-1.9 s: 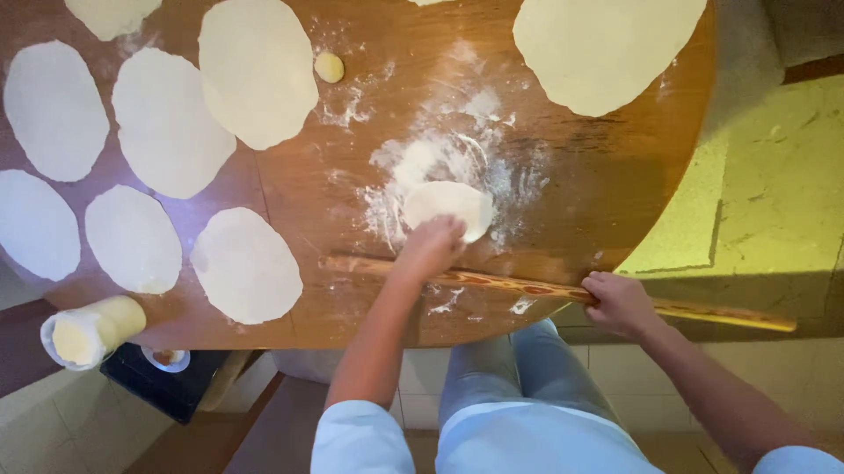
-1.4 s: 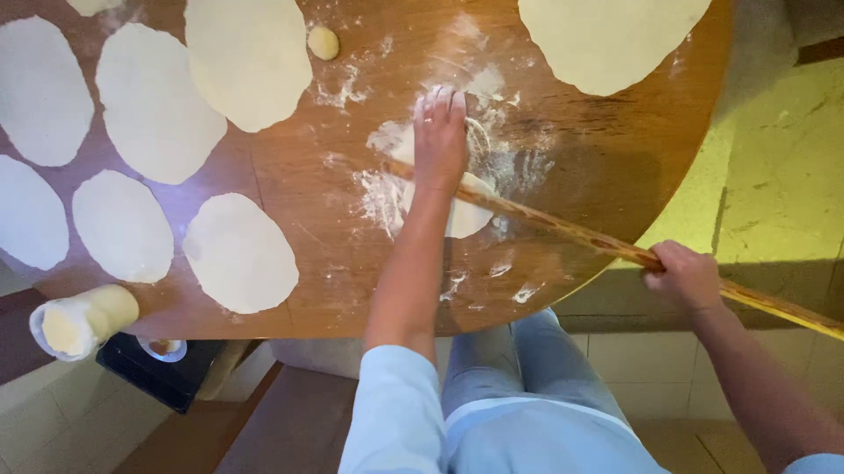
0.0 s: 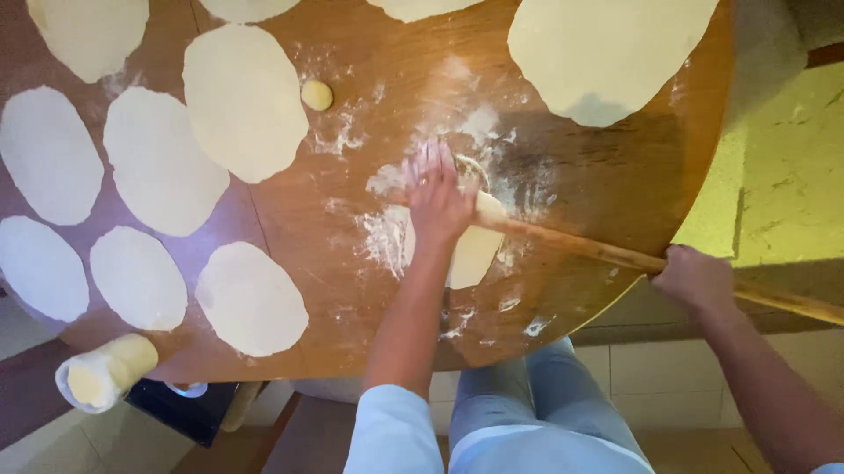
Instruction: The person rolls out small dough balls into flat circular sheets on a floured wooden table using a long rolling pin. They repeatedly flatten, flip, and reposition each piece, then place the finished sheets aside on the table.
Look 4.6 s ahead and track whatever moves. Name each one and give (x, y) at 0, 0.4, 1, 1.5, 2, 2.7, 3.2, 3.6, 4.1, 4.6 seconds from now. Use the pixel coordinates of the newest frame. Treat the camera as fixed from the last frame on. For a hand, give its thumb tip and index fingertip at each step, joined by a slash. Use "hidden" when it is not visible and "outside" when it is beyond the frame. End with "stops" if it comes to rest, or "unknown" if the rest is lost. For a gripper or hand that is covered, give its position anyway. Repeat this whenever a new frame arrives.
long wooden rolling pin: (620, 257) (657, 225) (631, 314) (575, 261) (567, 219) (564, 217) (565, 213) (565, 223) (651, 269) (645, 273)
flat round dough sheet: (462, 240) (462, 240) (462, 240) (462, 240) (457, 234) (448, 267) (359, 191) (457, 238) (466, 248) (466, 248)
left hand: (479, 176)/(442, 141) (465, 66)/(463, 40) (453, 252)/(434, 221) (410, 246)/(406, 237) (432, 208)/(425, 208) (443, 264)/(457, 248) (402, 206)/(398, 208) (522, 272)/(508, 272) (436, 273)/(437, 283) (478, 225)/(443, 194)
right hand: (661, 278)/(670, 274) (682, 251)/(694, 253) (628, 323)/(632, 308) (582, 282)/(605, 286) (584, 246)/(605, 264) (584, 251)/(607, 264) (589, 248)/(610, 260) (591, 255)/(610, 271) (644, 277)/(668, 284) (661, 278)/(677, 273)

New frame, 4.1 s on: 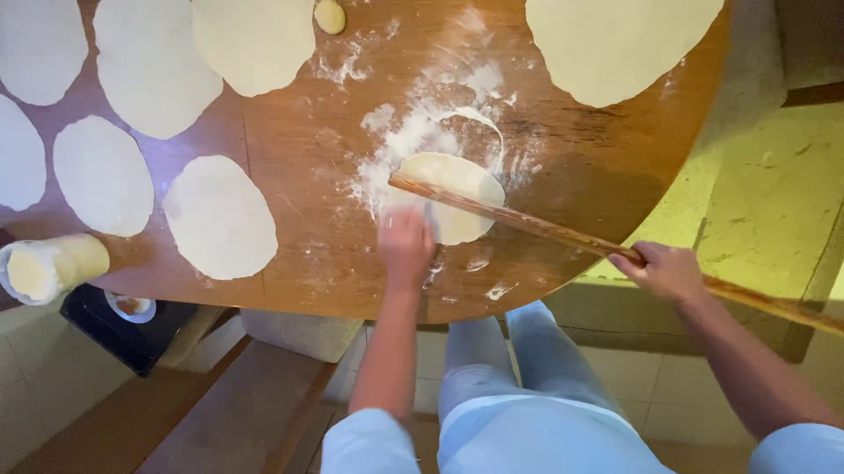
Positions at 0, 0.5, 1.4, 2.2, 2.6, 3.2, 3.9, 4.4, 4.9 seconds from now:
long wooden rolling pin: (620, 253) (615, 251) (611, 257) (625, 231) (616, 259) (568, 190) (572, 185) (573, 193) (580, 191)
flat round dough sheet: (446, 198) (446, 198) (446, 198) (446, 198) (446, 198) (454, 195) (463, 187) (398, 189) (423, 133)
left hand: (422, 214)/(421, 224) (470, 177)/(443, 140) (459, 206)/(437, 166) (507, 76)/(502, 42) (422, 167)/(419, 160) (399, 225)/(396, 228) (440, 210)/(419, 209) (359, 179)/(347, 156) (475, 161)/(473, 141)
right hand: (612, 258)/(632, 270) (626, 267)/(641, 264) (616, 271)/(630, 273) (645, 259)/(655, 260) (639, 277)/(650, 277) (593, 240)/(596, 225) (594, 234)/(597, 222) (595, 241)/(600, 229) (600, 240)/(603, 227)

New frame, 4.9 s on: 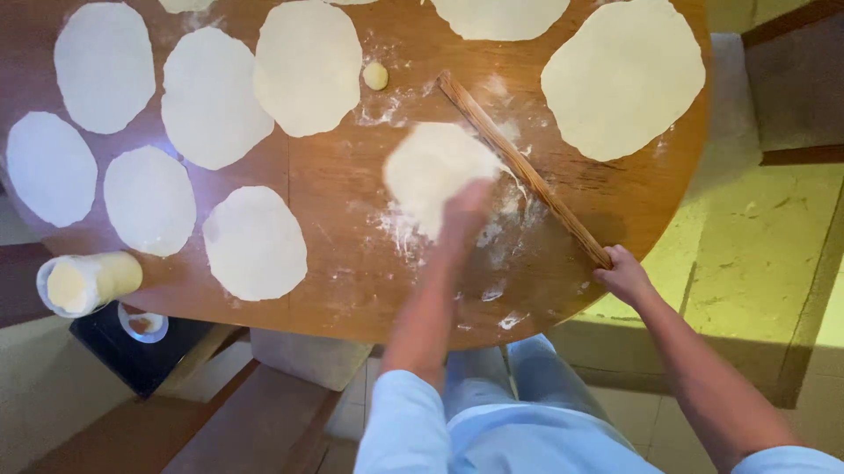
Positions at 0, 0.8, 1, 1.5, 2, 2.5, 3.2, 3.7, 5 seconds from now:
long wooden rolling pin: (578, 232) (591, 250) (608, 270) (603, 257) (599, 286) (602, 292) (606, 198) (596, 248) (561, 322)
flat round dough sheet: (438, 174) (458, 230) (460, 233) (460, 233) (460, 233) (460, 233) (460, 233) (460, 233) (475, 210)
left hand: (486, 201)/(484, 184) (435, 271)/(438, 262) (431, 291)/(435, 284) (456, 189)/(450, 174) (456, 261)/(432, 236) (451, 288)/(435, 264) (495, 100)/(474, 73) (383, 202)/(387, 207) (492, 220)/(489, 209)
right hand: (595, 276)/(598, 265) (614, 284)/(615, 271) (630, 287)/(628, 277) (633, 267)/(635, 253) (625, 296)/(631, 287) (626, 303)/(631, 294) (673, 226)/(672, 216) (633, 286)/(636, 274) (572, 352)/(583, 342)

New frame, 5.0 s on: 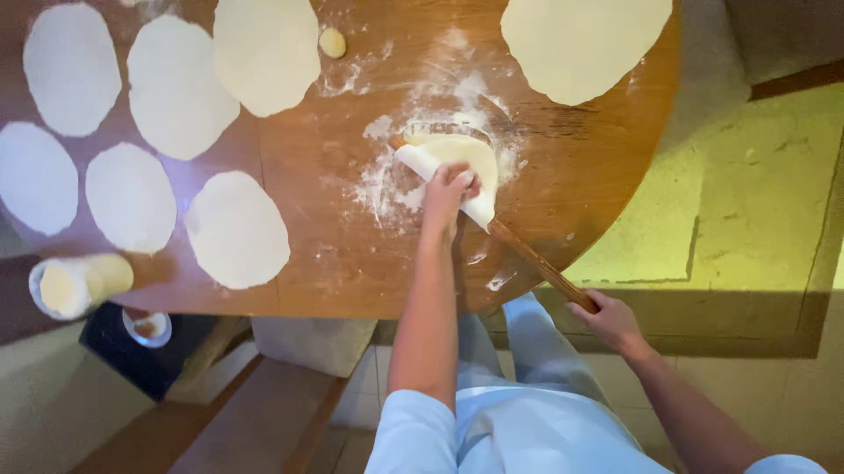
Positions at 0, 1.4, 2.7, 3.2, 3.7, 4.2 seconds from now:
long wooden rolling pin: (554, 278) (501, 305) (582, 253) (582, 233) (593, 192) (578, 233)
flat round dough sheet: (455, 174) (420, 180) (437, 184) (439, 173) stops
left hand: (467, 176)/(464, 166) (437, 177)/(441, 159) (475, 255)/(480, 240) (463, 179)/(446, 149) (527, 79)/(496, 36) (506, 117)/(493, 89)
right hand: (567, 306)/(579, 296) (505, 350)/(520, 338) (597, 280)/(605, 269) (601, 261)/(612, 262) (615, 236)/(629, 235) (610, 268)/(614, 259)

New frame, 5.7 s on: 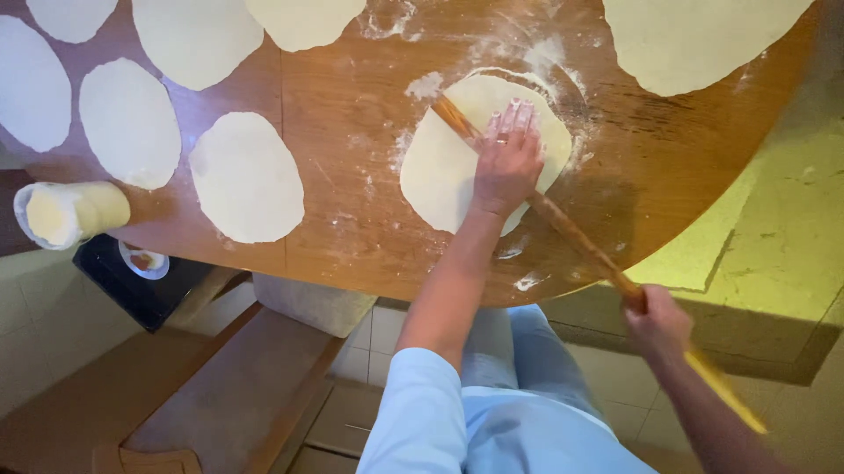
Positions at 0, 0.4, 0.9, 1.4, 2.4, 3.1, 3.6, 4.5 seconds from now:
long wooden rolling pin: (601, 263) (543, 288) (572, 262) (555, 275) (587, 287) (456, 206) (404, 251) (564, 195)
flat round dough sheet: (480, 155) (480, 155) (481, 158) (476, 155) (427, 172) (347, 76) (312, 101) (312, 101)
left hand: (537, 146)/(534, 115) (446, 202)/(443, 173) (411, 202)/(406, 201) (424, 199)/(416, 198) (406, 228)/(413, 223) (308, 156)/(333, 153) (249, 168)/(269, 164) (401, 31)/(422, 11)
right hand: (625, 302)/(637, 301) (575, 346)/(587, 336) (607, 330)/(618, 326) (580, 332)/(592, 325) (604, 329)/(616, 321) (484, 249)/(488, 223) (432, 285)/(432, 264) (557, 314)/(561, 313)

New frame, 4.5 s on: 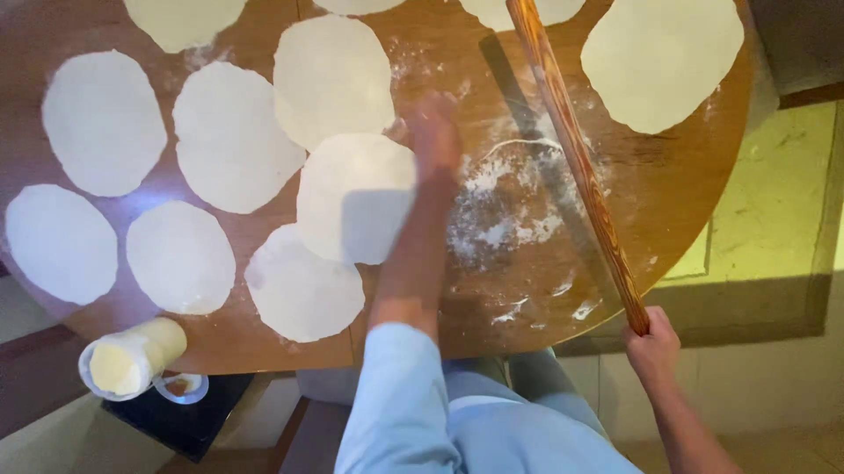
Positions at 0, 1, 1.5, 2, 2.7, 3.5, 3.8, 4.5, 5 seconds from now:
long wooden rolling pin: (601, 224) (430, 281) (368, 295) (373, 283) (594, 218) (608, 177) (617, 172) (625, 174) (623, 180)
small dough ball: (410, 86) (410, 86) (410, 86) (410, 86) (410, 86) (518, 203) (518, 203) (516, 209) (539, 212)
left hand: (431, 124)/(446, 105) (234, 393)/(224, 382) (153, 337)/(136, 321) (113, 371)/(110, 355) (496, 235)/(495, 212) (575, 221)/(540, 198) (570, 234)/(536, 212) (522, 217)/(513, 211) (569, 225)/(559, 217)
right hand: (632, 329)/(636, 327) (515, 352)/(513, 345) (451, 369)/(450, 361) (454, 364)/(452, 359) (637, 304)/(640, 295) (644, 244)/(647, 245) (647, 243)/(657, 251) stops

